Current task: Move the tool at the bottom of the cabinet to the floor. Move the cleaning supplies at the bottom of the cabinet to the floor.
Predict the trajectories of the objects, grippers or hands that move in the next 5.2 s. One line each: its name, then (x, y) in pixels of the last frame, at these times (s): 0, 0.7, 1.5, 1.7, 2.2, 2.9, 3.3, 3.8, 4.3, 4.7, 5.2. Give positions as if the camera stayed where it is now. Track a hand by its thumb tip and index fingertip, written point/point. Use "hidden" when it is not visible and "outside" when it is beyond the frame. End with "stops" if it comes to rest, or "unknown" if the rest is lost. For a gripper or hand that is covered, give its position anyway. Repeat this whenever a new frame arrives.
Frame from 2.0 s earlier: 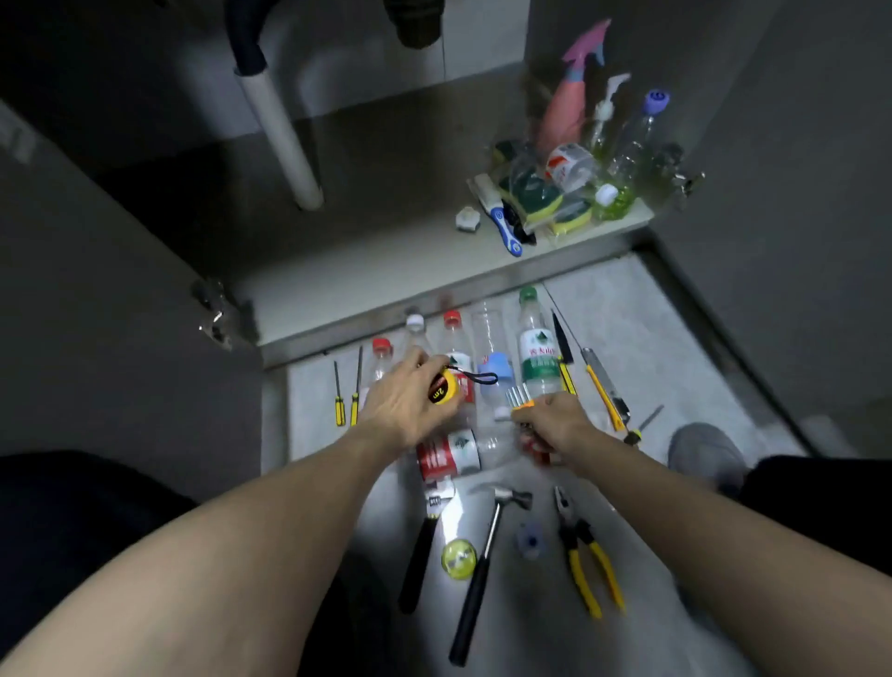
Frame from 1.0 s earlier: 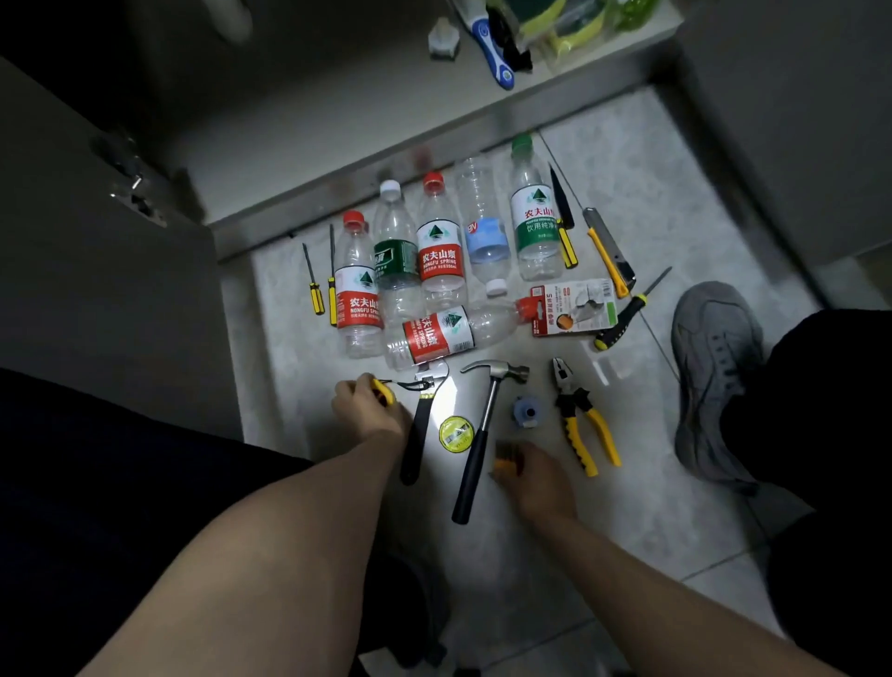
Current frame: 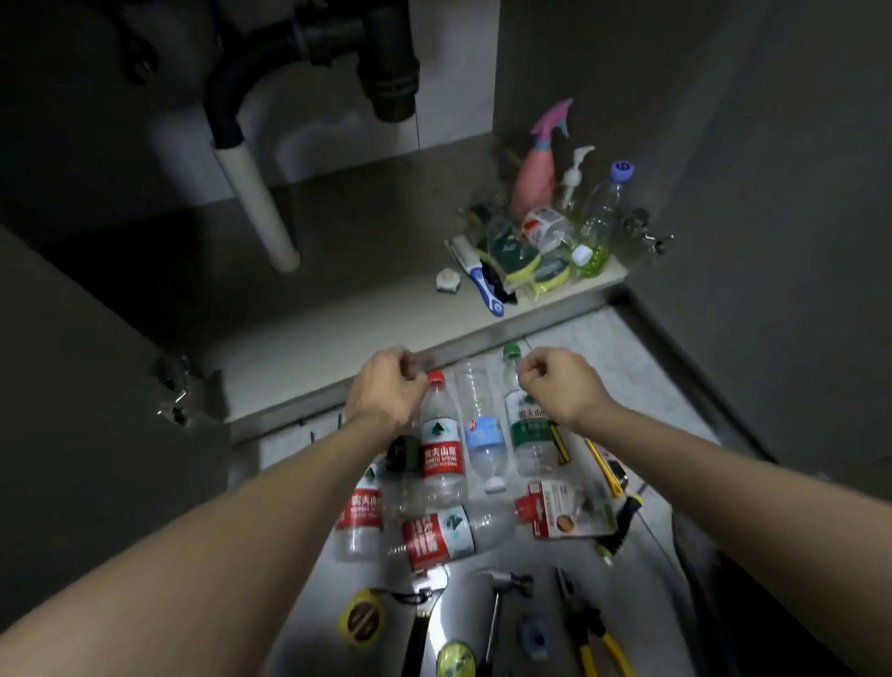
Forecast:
small white tape roll: (447, 281) (448, 280) (431, 371) (470, 464) (476, 613) (468, 608) hidden hidden hidden hidden hidden
blue and white scrub brush: (477, 276) (469, 262) (519, 370) (560, 458) (649, 628) (619, 571) (616, 614) stops
small black bundle: (499, 286) (499, 286) (499, 286) (499, 286) (499, 286) (499, 286) (499, 286) (499, 286) (487, 280) (506, 293) (587, 328)
wrapped green and yellow sponge: (510, 254) (510, 254) (510, 254) (510, 254) (510, 254) (510, 254) (510, 254) (510, 254) (509, 269) (562, 280) (635, 416)
left hand: (425, 371)/(418, 365) (457, 286)/(454, 276) (446, 386)/(438, 373) (483, 483)/(475, 467) (484, 623)/(483, 605) (478, 623)/(472, 593) (482, 592)/(483, 588) (464, 345)/(461, 347) (469, 288)/(468, 270) (494, 297)/(503, 281) (581, 330)/(582, 322)
right hand: (528, 378)/(520, 384) (480, 296)/(496, 289) (522, 433)/(537, 433) (564, 532)/(586, 528) outside (659, 644)/(649, 619) (636, 639)/(652, 632) (570, 325)/(567, 316) (505, 298)/(533, 252) (564, 298)/(576, 268) (620, 429)/(644, 425)

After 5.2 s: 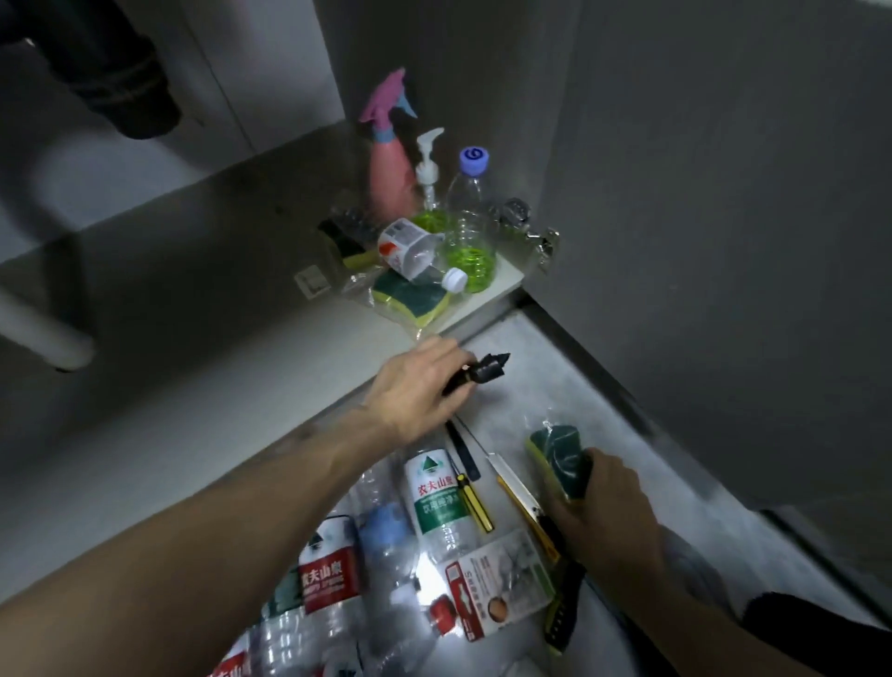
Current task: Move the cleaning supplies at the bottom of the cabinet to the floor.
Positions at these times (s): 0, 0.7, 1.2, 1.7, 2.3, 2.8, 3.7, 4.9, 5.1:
small black bundle: (478, 371) (493, 398) stops
wrapped green and yellow sponge: (560, 458) (569, 475) stops
wrapped green and yellow sponge: (410, 296) (424, 305) (383, 344) (331, 379) (224, 420) (245, 420) outside hidden hidden
wrapped green and yellow sponge: (350, 240) (350, 240) (350, 240) (350, 240) (350, 240) (350, 240) (350, 240) (351, 275) (368, 290)
empty bottle with white and orange label: (406, 247) (406, 247) (406, 247) (406, 247) (288, 332) (444, 641) outside stops
left hand: (469, 379)/(471, 365) (408, 315)/(397, 284) (384, 364)/(372, 335) (300, 395)/(274, 384) (169, 479)/(162, 488) (225, 479)/(184, 491) outside (369, 307)/(354, 280) (369, 320)/(360, 297)
right hand: (543, 485)/(573, 468) (477, 276)/(488, 264) (408, 282)/(442, 267) (406, 286)/(409, 306) (305, 361)/(322, 316) outside/(460, 595) (356, 615)/(330, 565) (446, 235)/(503, 189) (443, 227)/(490, 191)

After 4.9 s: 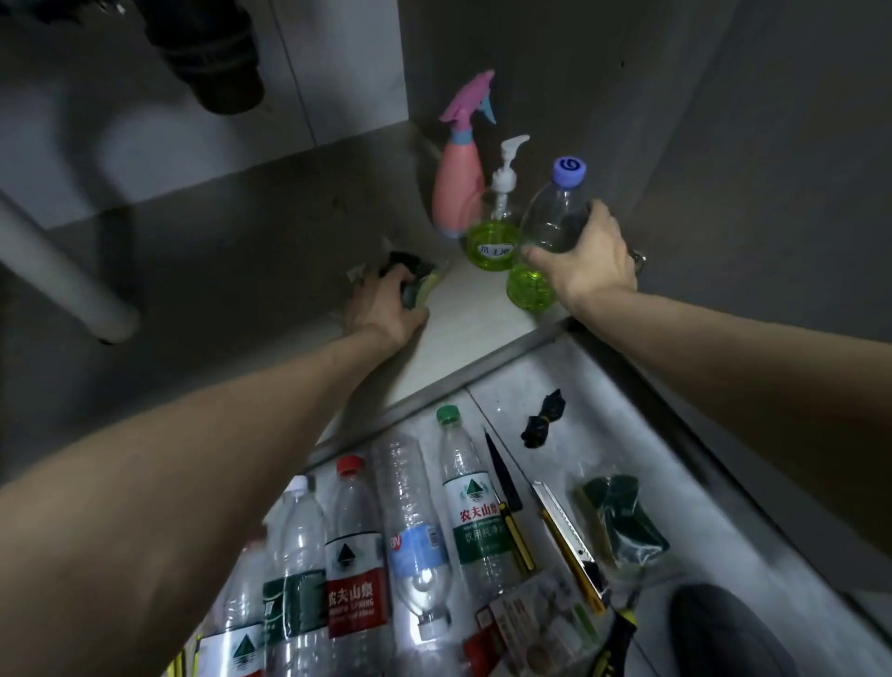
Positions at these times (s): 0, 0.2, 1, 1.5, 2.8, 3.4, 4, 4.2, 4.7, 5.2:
wrapped green and yellow sponge: (408, 276) (427, 295) (533, 385) (511, 394) stops
blue-capped bottle of green liquid: (548, 235) (548, 237) (638, 418) (614, 425) stops
pink spray bottle: (459, 170) (459, 170) (459, 170) (459, 170) (428, 219) (502, 640) outside outside outside outside
green soap pump bottle: (495, 228) (495, 228) (495, 228) (495, 228) (505, 284) (722, 660) outside outside outside outside
left hand: (423, 313)/(410, 282) (425, 326)/(417, 301) (523, 405)/(525, 383) (491, 312)/(495, 298) (430, 151)/(418, 138) (518, 637)/(525, 567) outside outside outside outside
right hand: (522, 246)/(586, 205) (521, 237)/(573, 205) (615, 426)/(660, 399) (574, 499)/(599, 505) (497, 205)/(517, 206) (757, 630)/(780, 616) outside outside outside outside

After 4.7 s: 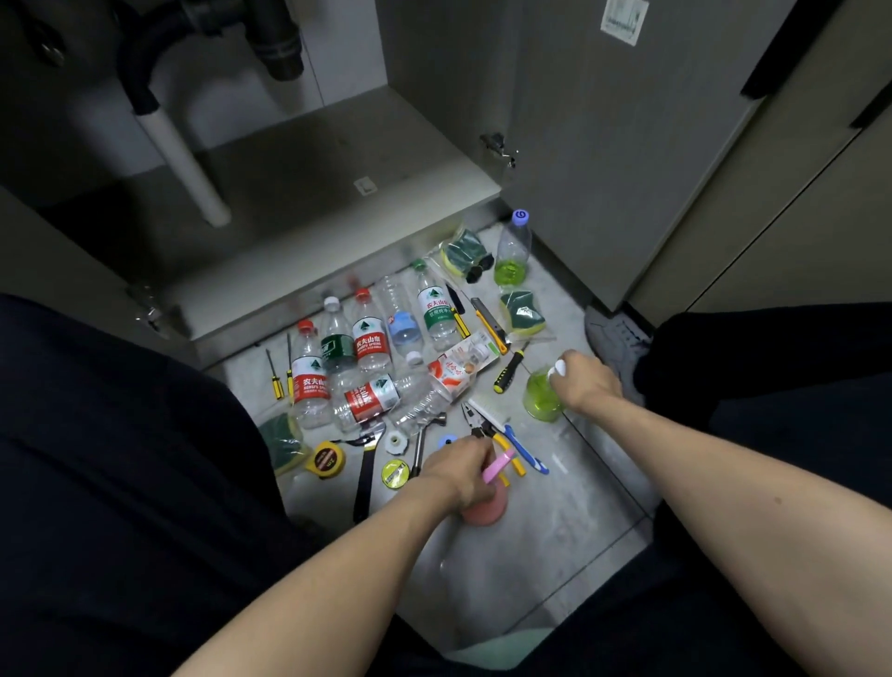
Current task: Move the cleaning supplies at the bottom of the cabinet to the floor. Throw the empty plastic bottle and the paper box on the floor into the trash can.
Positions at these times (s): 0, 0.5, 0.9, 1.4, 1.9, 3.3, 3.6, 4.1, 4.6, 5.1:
empty bottle with white and orange label: (439, 384) (439, 384) (439, 384) (382, 359) (291, 373) outside outside outside (820, 542) hidden
empty bottle with red label and cap: (379, 396) (379, 396) (379, 396) (379, 396) (379, 399) (705, 10) outside outside (776, 530) (776, 530)
left hand: (489, 484)/(486, 470) (456, 415)/(439, 414) (445, 413)/(427, 367) (376, 399)/(361, 358) (321, 392)/(283, 399) outside/(524, 16) outside/(864, 224) outside/(864, 508) (871, 353)/(842, 373) (404, 164)/(394, 174)
right hand: (560, 374)/(564, 370) (525, 339)/(520, 325) (497, 375)/(497, 364) (460, 310)/(456, 307) (397, 405)/(391, 373) (706, 6)/(701, 67) outside outside outside (486, 154)/(497, 177)

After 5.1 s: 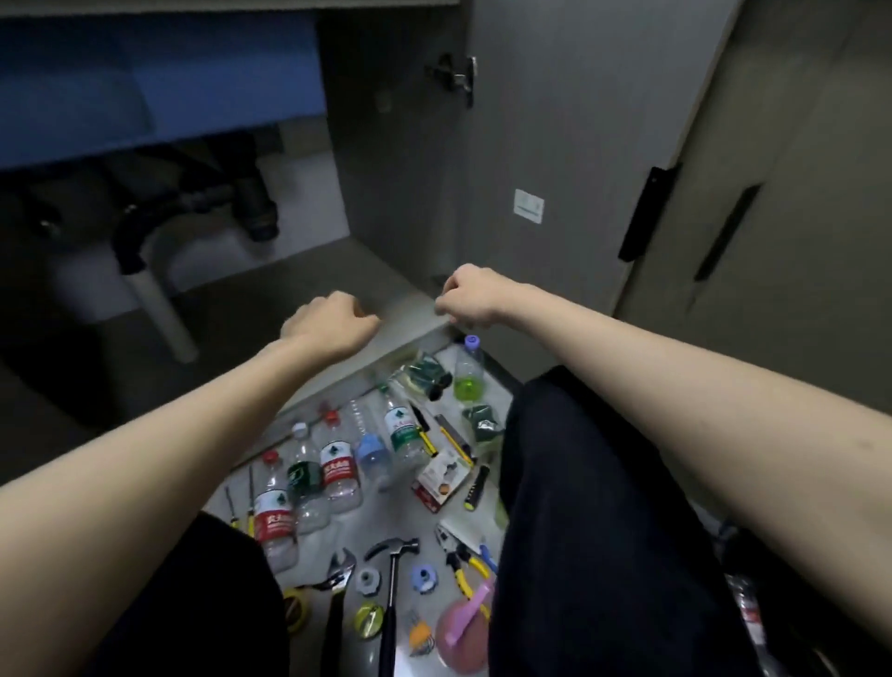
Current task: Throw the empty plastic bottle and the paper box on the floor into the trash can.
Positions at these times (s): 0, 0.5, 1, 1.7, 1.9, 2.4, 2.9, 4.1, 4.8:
empty bottle with red label and cap: (275, 512) (275, 512) (270, 498) (276, 496) (281, 479) (327, 374) (492, 227) (841, 672) hidden
red and white paper box: (440, 479) (440, 479) (440, 479) (417, 490) (412, 498) (411, 344) (616, 241) (800, 605) hidden
left hand: (373, 318)/(363, 324) (310, 484)/(303, 490) (298, 520)/(274, 499) (311, 500)/(279, 504) (314, 486)/(277, 493) (355, 381)/(332, 385) (515, 214)/(485, 233) (720, 415)/(720, 417) (312, 400)/(301, 411)
right hand: (438, 309)/(449, 324) (415, 447)/(423, 445) (449, 476)/(457, 462) (431, 481)/(447, 476) (423, 489)/(433, 486) (406, 339)/(426, 326) (632, 221)/(637, 218) (796, 457)/(784, 449) (386, 366)/(399, 367)

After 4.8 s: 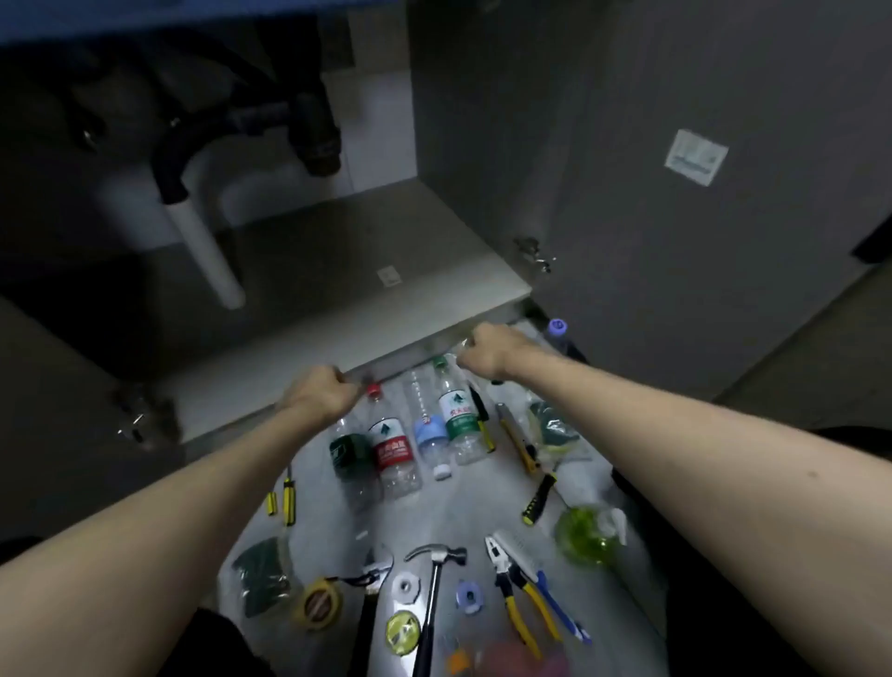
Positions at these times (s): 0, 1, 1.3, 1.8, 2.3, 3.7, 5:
white-capped bottle with dark green label: (351, 455) (350, 448) (348, 445) (401, 256) (739, 231) hidden hidden
green-capped bottle with green and white label: (459, 410) (457, 413) (470, 419) (581, 177) (871, 324) outside hidden
left hand: (364, 384)/(350, 396) (373, 463)/(347, 471) (365, 439)/(348, 461) (410, 259)/(402, 287) (875, 376)/(800, 304) (875, 500)/(829, 492) (394, 450)/(367, 453)
right hand: (457, 356)/(473, 359) (457, 437)/(478, 414) (474, 416)/(498, 403) (599, 191)/(598, 213) (815, 453)/(812, 384) outside (446, 449)/(460, 437)

